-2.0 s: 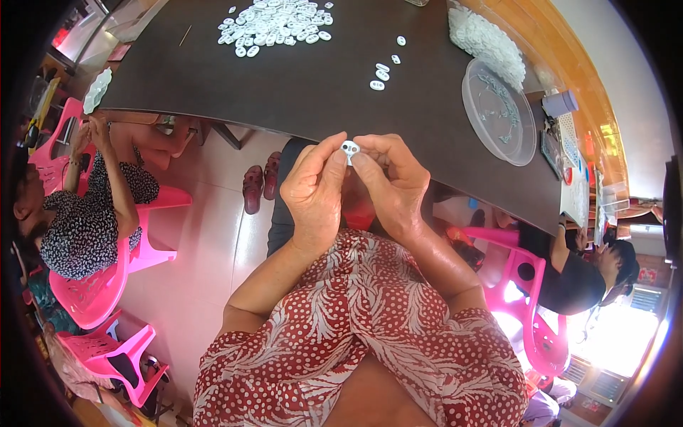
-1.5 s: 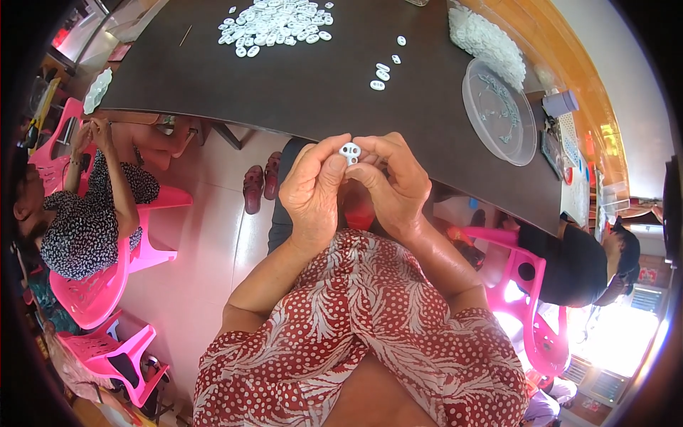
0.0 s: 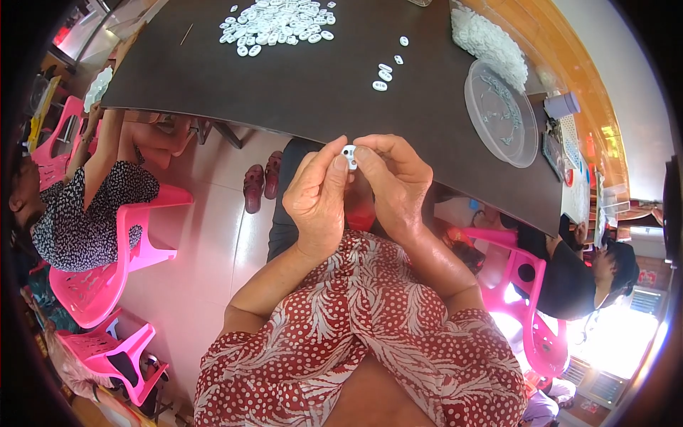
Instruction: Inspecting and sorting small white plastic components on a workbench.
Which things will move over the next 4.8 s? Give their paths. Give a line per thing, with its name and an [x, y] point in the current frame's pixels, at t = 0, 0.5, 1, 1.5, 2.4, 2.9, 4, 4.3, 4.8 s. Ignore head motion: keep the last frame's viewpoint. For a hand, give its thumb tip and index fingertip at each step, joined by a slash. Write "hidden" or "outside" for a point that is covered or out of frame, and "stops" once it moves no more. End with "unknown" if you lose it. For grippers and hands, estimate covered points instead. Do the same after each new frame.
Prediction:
white plastic cord lock assembly: [350, 156] [346, 152] [346, 154] [347, 153] [351, 157] [442, 92] hidden hidden hidden
left hand: [343, 161]/[343, 140] [336, 157]/[338, 138] [335, 158]/[338, 142] [333, 155]/[339, 140] [337, 154]/[342, 150] [362, 91]/[370, 78] [389, 56]/[394, 55] [381, 56]/[388, 55] [388, 61]/[393, 63]
right hand: [363, 152]/[360, 145] [348, 165]/[351, 148] [345, 169]/[356, 145] [343, 166]/[353, 143] [342, 165]/[356, 149] [445, 98]/[450, 84] [523, 19]/[522, 18] [504, 92]/[502, 85] [480, 97]/[480, 94]

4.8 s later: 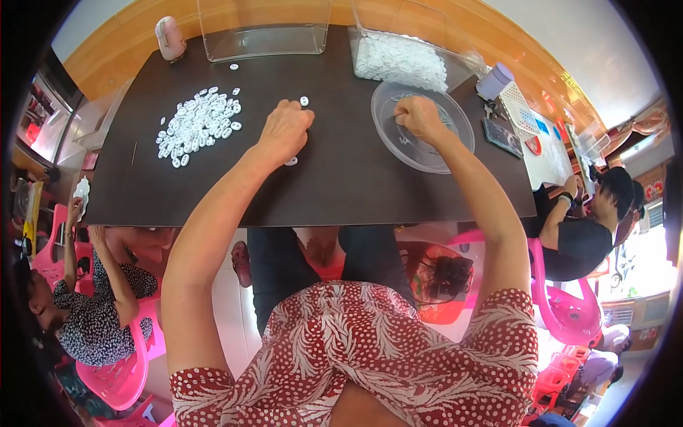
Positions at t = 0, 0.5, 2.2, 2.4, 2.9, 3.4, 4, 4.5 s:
small white plastic plunger insert: hidden hidden [284, 212] [283, 214] [273, 210] [270, 215] [265, 188] [262, 189]
small metal spring: hidden hidden [293, 210] [292, 213] [282, 207] [278, 197] [274, 185] [271, 185]
left hand: [297, 126]/[302, 125] [296, 164]/[291, 164] [289, 213]/[290, 210] [287, 217]/[286, 212] [276, 212]/[277, 204] [274, 215]/[276, 209] [265, 188]/[267, 182] [264, 189]/[266, 181]
right hand: [401, 118]/[400, 115] [403, 116]/[406, 117] [298, 211]/[297, 202] [294, 213]/[294, 206] [288, 208]/[284, 201] [283, 212]/[285, 209] [317, 94]/[302, 88] [311, 108]/[307, 105]

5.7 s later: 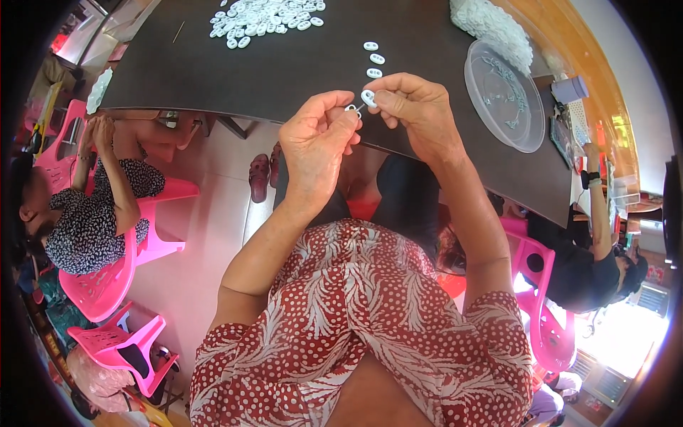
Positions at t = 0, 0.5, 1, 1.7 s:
white oval plastic shell: [368, 98] [358, 101] [352, 102] [343, 111]
right hand: [379, 95]/[371, 89] [372, 99]/[363, 91] [367, 102]/[359, 94] [360, 109]/[352, 103]

